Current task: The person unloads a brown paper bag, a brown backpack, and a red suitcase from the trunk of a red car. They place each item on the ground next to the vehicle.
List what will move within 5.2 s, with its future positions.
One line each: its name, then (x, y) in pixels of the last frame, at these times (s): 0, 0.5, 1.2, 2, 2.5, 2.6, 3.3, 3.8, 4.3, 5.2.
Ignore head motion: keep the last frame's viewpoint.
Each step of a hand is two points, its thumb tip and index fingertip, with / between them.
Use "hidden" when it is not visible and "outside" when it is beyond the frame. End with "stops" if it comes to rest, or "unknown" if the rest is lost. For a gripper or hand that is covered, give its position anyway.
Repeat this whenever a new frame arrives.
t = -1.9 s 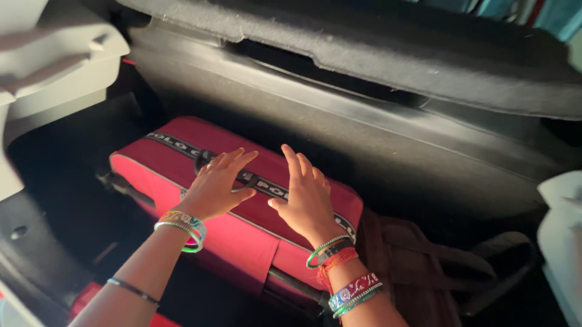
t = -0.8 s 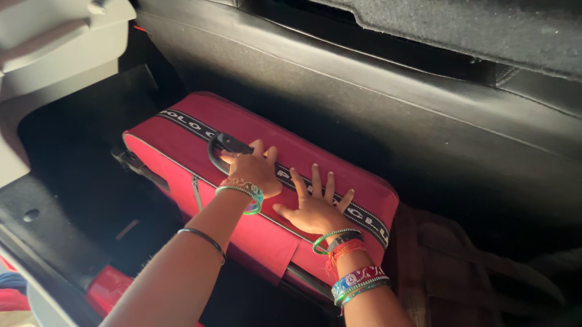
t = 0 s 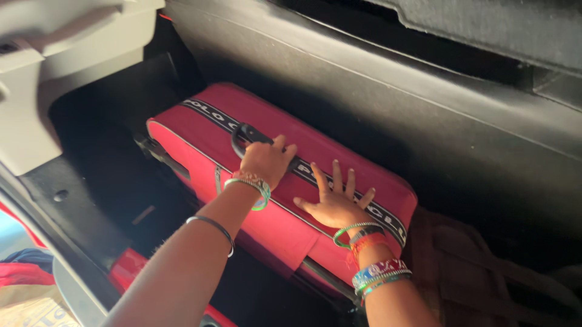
left hand: (278, 166)/(289, 146) (276, 159)/(279, 155) (263, 140)/(240, 114) (261, 116)/(261, 130) (263, 127)/(251, 137) (262, 128)/(251, 137) (261, 133)/(251, 142) (273, 132)/(272, 133) (349, 142)/(305, 135) (493, 231)/(458, 197)
right hand: (295, 202)/(315, 164) (294, 203)/(315, 164) (279, 197)/(303, 154) (273, 167)/(273, 164) (269, 156)/(269, 166) (269, 155)/(268, 165) (269, 155)/(266, 168) (287, 169)/(294, 156) (373, 169)/(386, 154) (503, 218)/(520, 208)

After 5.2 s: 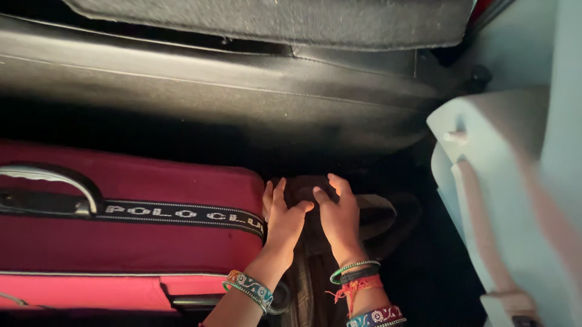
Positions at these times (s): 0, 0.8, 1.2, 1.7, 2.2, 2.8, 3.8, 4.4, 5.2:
brown checked duffel bag: (314, 259) (314, 259) (314, 259) (314, 259) (314, 259) (314, 259) outside outside outside
left hand: (311, 205)/(283, 180) (353, 251)/(340, 224) (348, 251)/(332, 224) (301, 207)/(292, 213) (279, 201)/(283, 216) (287, 200)/(287, 215) (260, 114)/(321, 160) (175, 9)/(233, 152) (76, 46)/(117, 119)
right hand: (317, 189)/(329, 174) (345, 207)/(380, 197) (352, 199)/(397, 189) (356, 189)/(366, 185) (338, 205)/(359, 215) (340, 201)/(335, 207) (291, 173)/(296, 168) (232, 233)/(289, 180) (300, 304)/(329, 269)

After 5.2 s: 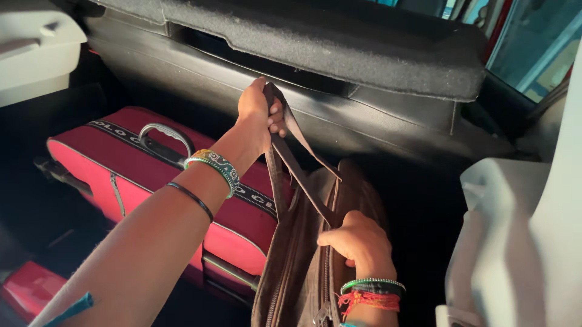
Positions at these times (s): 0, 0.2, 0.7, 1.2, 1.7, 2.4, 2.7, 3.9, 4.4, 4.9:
brown checked duffel bag: (323, 259) (320, 262) (319, 261) (333, 264) (349, 264) (340, 244) (339, 245) (293, 235) (277, 241) (217, 218)
left hand: (261, 77)/(267, 107) (265, 80)/(268, 106) (264, 69)/(271, 94) (295, 69)/(295, 93) (378, 114)/(376, 118) (389, 126)/(389, 106) (336, 145)/(318, 98) (246, 163)/(238, 163) (239, 162)/(231, 164) (188, 74)/(181, 85)
right hand: (319, 241)/(345, 237) (313, 245)/(347, 241) (278, 264)/(303, 239) (292, 227)/(295, 229) (317, 199)/(322, 205) (330, 132)/(332, 137) (319, 134)/(322, 138) (300, 147)/(302, 153) (280, 138)/(313, 158) outside/(187, 57)

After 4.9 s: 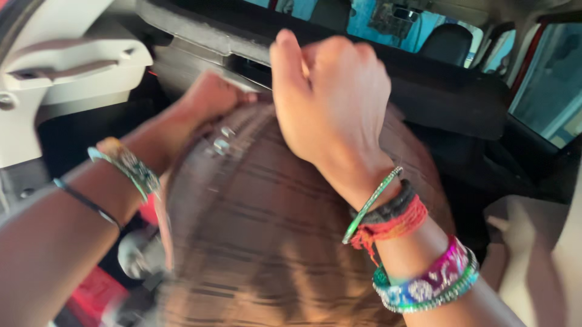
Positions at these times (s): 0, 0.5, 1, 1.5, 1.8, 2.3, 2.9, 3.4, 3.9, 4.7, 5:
brown checked duffel bag: (300, 227) (258, 212) (247, 216) (234, 214) (235, 221) (214, 232) (209, 239) (194, 260) (161, 288) outside outside
left hand: (253, 95)/(244, 104) (180, 95)/(183, 95) (138, 151)/(142, 129) (154, 141)/(140, 127) (153, 143)/(156, 123) (192, 136)/(201, 127) (205, 141)/(198, 99) (192, 160)/(186, 108) (166, 166)/(174, 135) (37, 131)/(25, 84) outside
right hand: (286, 39)/(305, 96) (97, 66)/(130, 106) (101, 101)/(124, 118) (274, 136)/(321, 128) (292, 154)/(327, 148) (288, 141)/(318, 94) (253, 130)/(342, 118) (236, 152)/(234, 123) (186, 160)/(187, 122) (46, 92)/(101, 101) outside/(47, 105)

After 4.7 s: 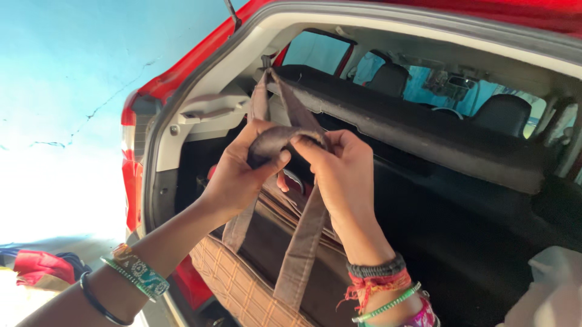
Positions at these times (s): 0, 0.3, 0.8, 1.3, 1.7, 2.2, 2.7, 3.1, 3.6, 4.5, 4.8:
brown checked duffel bag: (282, 263) (228, 292) (158, 299) (147, 289) (148, 281) (150, 280) (146, 281) (133, 285) (4, 293) outside outside
left hand: (289, 157)/(287, 135) (266, 170)/(246, 110) (192, 154)/(172, 123) (197, 188)/(183, 154) (187, 208)/(184, 193) (171, 190)/(160, 200) (153, 219)/(143, 211) (78, 204)/(72, 213) outside outside outside
right hand: (299, 140)/(310, 145) (279, 142)/(295, 145) (197, 136)/(229, 139) (197, 151)/(219, 148) (206, 153)/(228, 148) (175, 224)/(191, 230) (174, 199)/(177, 211) (102, 187)/(113, 191) (14, 168)/(26, 178) outside outside

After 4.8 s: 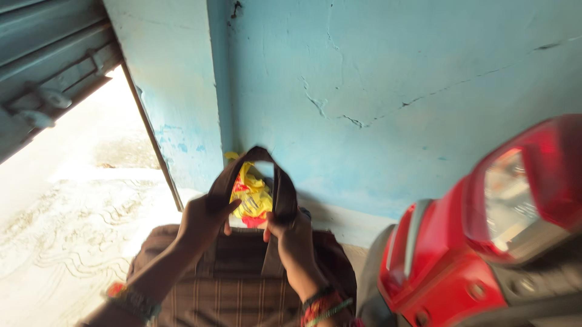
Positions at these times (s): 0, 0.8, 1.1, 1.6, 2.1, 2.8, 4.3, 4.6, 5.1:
brown checked duffel bag: (241, 286) (270, 257) (273, 255) (273, 262) (267, 275) (262, 293) (230, 283) (223, 274) (212, 272)
left hand: (239, 199)/(234, 208) (264, 228)/(258, 238) (271, 233)/(267, 238) (271, 235)/(266, 240) (267, 241)/(261, 247) (247, 257)/(246, 251) (234, 252)/(226, 246) (208, 231)/(211, 225) (205, 248)/(215, 241)
right hand: (269, 212)/(268, 215) (282, 238)/(282, 247) (286, 242)/(285, 248) (283, 247)/(287, 250) (280, 255)/(283, 255) (261, 279)/(269, 267) (224, 283)/(228, 282) (222, 257)/(225, 257) (216, 271)/(220, 269)

